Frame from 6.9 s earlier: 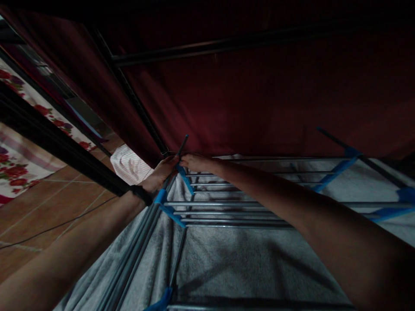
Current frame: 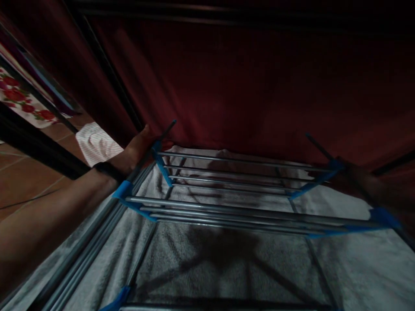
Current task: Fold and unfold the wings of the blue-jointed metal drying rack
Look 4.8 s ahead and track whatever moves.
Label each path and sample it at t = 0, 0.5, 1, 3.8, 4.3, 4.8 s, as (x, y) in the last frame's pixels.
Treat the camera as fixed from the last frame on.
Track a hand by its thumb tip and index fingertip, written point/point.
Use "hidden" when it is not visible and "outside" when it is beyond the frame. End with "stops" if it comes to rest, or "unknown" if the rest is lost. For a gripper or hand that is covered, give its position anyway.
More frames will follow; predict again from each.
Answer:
metal rack with blue joints: (233, 218) (229, 215) (231, 213) hidden (245, 215) (245, 215)
silver metal rod: hidden (227, 303) (227, 303) (221, 272) stops
left hand: (147, 125)/(171, 138) (161, 133)/(174, 140) (149, 140)/(156, 147) unknown
right hand: (327, 161)/(318, 166) (328, 158)/(319, 165) (350, 167)/(338, 171) (223, 273)/(221, 267) (241, 282)/(234, 266) outside/(305, 305)

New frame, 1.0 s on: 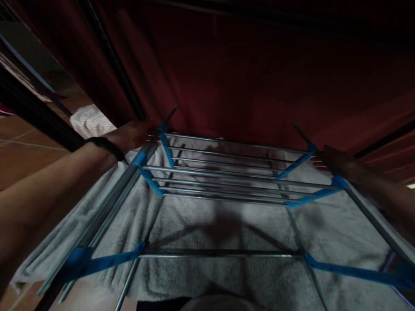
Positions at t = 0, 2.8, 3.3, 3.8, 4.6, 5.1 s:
metal rack with blue joints: (227, 188) hidden (240, 184) (240, 184) (241, 177) (237, 179)
silver metal rod: (222, 254) (218, 234) (221, 232) (219, 232) (217, 228) (214, 228)
right hand: (324, 151)/(315, 154) (220, 233)/(218, 230) (234, 241)/(229, 230) (285, 261)/(281, 253) (302, 249)/(300, 242) (301, 247)/(298, 241)

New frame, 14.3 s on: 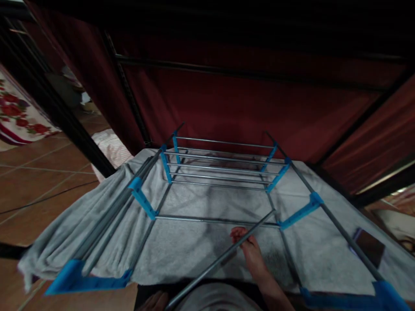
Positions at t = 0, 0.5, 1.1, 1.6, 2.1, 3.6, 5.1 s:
silver metal rod: (217, 262) (218, 248) (223, 229) (216, 221) (209, 219) (228, 205) (231, 204)
right hand: (237, 235)/(234, 235) (261, 227)/(259, 221) (275, 210)/(271, 211) (276, 208)/(272, 207) (279, 206)/(275, 206) (282, 206)/(279, 204) (281, 203)/(277, 203)

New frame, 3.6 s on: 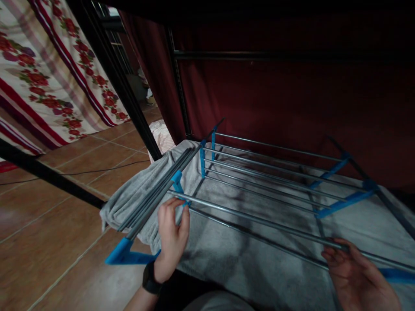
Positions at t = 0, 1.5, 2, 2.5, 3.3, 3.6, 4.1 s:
silver metal rod: (266, 223) (271, 224) (258, 221) (254, 233) (263, 243) (263, 241) (268, 219)
left hand: (187, 208)/(186, 202) (172, 178)/(176, 175) unknown
right hand: (348, 249)/(341, 242) (348, 246)/(339, 242) (345, 241)/(336, 241) (346, 251)/(341, 251) (357, 255)/(352, 254) (360, 251)/(352, 251) (354, 241)/(349, 241)

